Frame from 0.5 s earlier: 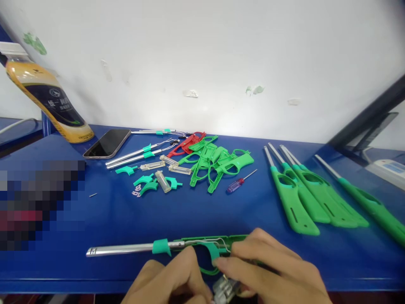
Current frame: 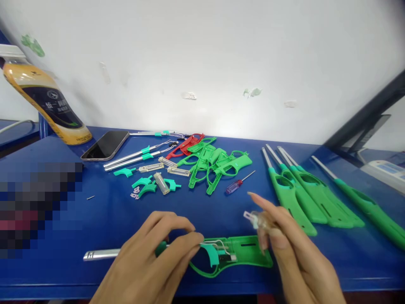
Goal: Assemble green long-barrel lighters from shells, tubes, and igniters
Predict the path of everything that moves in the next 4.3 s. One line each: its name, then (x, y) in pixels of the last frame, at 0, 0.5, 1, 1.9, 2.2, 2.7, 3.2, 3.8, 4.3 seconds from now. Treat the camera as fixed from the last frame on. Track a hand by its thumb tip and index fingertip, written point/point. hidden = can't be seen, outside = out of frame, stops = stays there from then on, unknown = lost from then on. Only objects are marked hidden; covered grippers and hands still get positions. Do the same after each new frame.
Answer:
clear plastic gas tank: (265, 223) (274, 268) (257, 265) (251, 261) (248, 260) (249, 265) (252, 265) (263, 243) (249, 232)
small metal lever: (247, 215) (257, 280) (243, 277) (237, 272) (233, 270) (232, 275) (234, 275) (245, 247) (228, 232)
left hand: (185, 237)/(202, 238) (197, 253)/(207, 243) (194, 254)/(209, 243) (198, 260)/(211, 244) (197, 258)/(211, 243) (193, 259)/(206, 245) (176, 266)/(202, 251) (205, 232)/(218, 233) (202, 240)/(221, 233)
right hand: (266, 230)/(248, 203) (246, 244)/(238, 245) (236, 244)/(230, 247) (240, 237)/(233, 253) (241, 240)/(232, 245) (244, 233)/(224, 235) (239, 236)/(225, 235) (243, 226)/(242, 221) (242, 233)/(239, 228)

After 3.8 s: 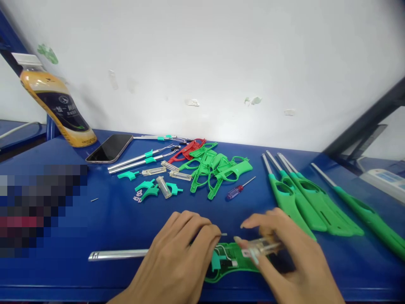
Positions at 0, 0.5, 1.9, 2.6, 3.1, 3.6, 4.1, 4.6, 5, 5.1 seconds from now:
clear plastic gas tank: (264, 248) (250, 237) (248, 243) (247, 245) (246, 248) (247, 245) (246, 248) stops
small metal lever: (246, 253) (229, 237) (228, 244) (227, 245) (227, 246) (227, 245) (228, 247) stops
left hand: (207, 236)/(219, 238) (204, 244)/(222, 238) (201, 240)/(222, 238) (200, 245)/(222, 242) (205, 252)/(225, 243) (208, 247)/(223, 244) (231, 263)/(233, 245) (230, 273)/(229, 249) (243, 278)/(235, 244) (243, 278)/(235, 244)
right hand: (244, 231)/(243, 226) (243, 238)/(240, 233) (240, 242)/(238, 249) (241, 245)/(238, 250) (238, 249)/(239, 253) (243, 242)/(239, 251) (240, 253)/(238, 254) stops

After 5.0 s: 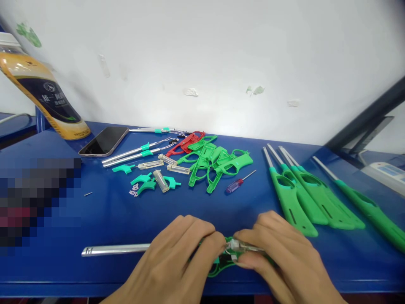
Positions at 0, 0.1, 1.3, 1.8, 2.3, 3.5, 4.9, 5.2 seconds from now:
left hand: (243, 273)/(234, 239) (243, 273)/(235, 239) (226, 262)/(228, 244) (212, 269)/(224, 250) (225, 269)/(219, 242) (221, 262)/(222, 243) (240, 276)/(232, 240) (218, 266)/(220, 245)
right hand: (237, 250)/(239, 250) (237, 249)/(238, 249) (238, 253)/(235, 248) (240, 248)/(236, 247) (245, 222)/(232, 232) (253, 225)/(245, 239) (259, 238)/(239, 236) (262, 241)/(238, 234)

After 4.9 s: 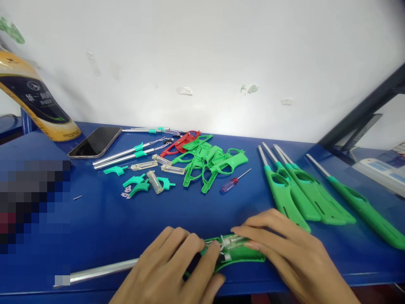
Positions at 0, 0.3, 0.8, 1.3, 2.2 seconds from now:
green lighter shell with metal tube: (191, 258) (192, 258) (191, 257) (191, 252) (191, 248)
left hand: (234, 276)/(226, 240) (212, 267)/(215, 246) (212, 268)/(213, 248) (213, 260)/(215, 244) unknown
right hand: (252, 238)/(233, 236) (255, 240)/(232, 234) (253, 242)/(229, 236) (249, 241)/(233, 240) (230, 249)/(229, 236)

